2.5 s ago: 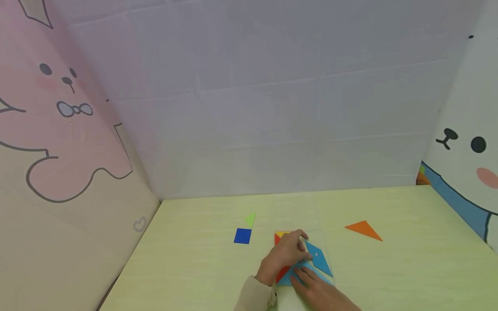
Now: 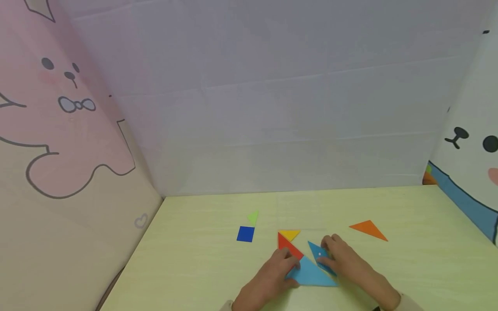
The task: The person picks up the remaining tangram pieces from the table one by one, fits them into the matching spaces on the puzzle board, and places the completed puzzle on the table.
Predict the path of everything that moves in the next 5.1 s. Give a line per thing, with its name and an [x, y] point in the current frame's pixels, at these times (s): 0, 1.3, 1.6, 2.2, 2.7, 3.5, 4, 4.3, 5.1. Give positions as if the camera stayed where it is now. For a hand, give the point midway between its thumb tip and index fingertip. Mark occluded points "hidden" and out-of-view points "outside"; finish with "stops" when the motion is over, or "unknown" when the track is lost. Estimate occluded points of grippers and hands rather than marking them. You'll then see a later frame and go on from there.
right hand: [317, 256] [328, 259] [327, 260] [330, 265] [331, 268] [326, 264] stops

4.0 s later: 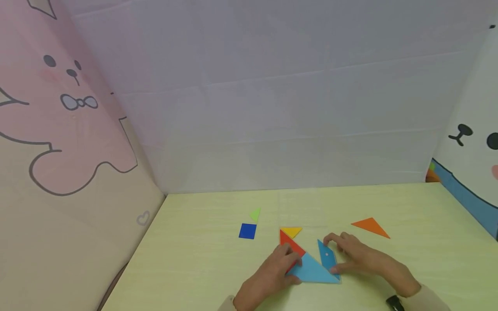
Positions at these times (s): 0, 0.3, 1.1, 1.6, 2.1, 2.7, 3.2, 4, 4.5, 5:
left hand: [300, 275] [300, 275] [300, 276] [300, 276] [294, 268] [276, 246] [265, 240] [251, 231] [247, 231] [246, 231]
right hand: [326, 259] [328, 259] [329, 262] [326, 274] stops

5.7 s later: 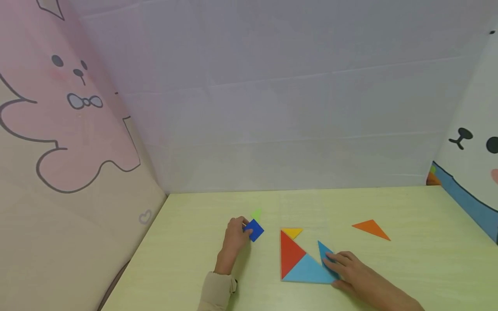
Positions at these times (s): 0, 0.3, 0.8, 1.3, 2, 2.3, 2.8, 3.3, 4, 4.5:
dark blue square tangram piece: [254, 230] [254, 230] [258, 229] [266, 229] [281, 229] [287, 230] [298, 233] [302, 237] [305, 239] [307, 239]
left hand: [249, 227] [249, 227] [253, 225] [262, 225] [278, 223] [284, 225] [294, 227] [298, 231] [302, 234] [303, 235]

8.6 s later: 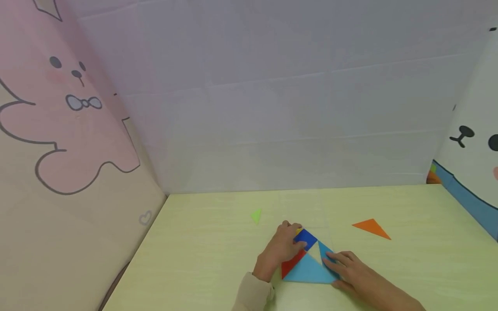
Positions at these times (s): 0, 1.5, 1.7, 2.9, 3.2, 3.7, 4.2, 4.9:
left hand: [302, 236] [275, 219] [272, 218] [256, 215] [255, 216] [255, 216] [255, 216] [260, 216]

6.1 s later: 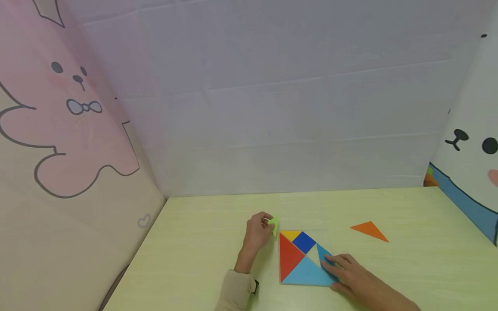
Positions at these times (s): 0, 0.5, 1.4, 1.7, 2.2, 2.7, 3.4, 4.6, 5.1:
small light green triangle tangram piece: [275, 224] [281, 226] [291, 229] [294, 231] [303, 238] [309, 245] [314, 251] stops
left hand: [272, 223] [281, 223] [291, 226] [295, 228] [304, 234] [310, 239] [314, 245] [315, 249] [315, 250]

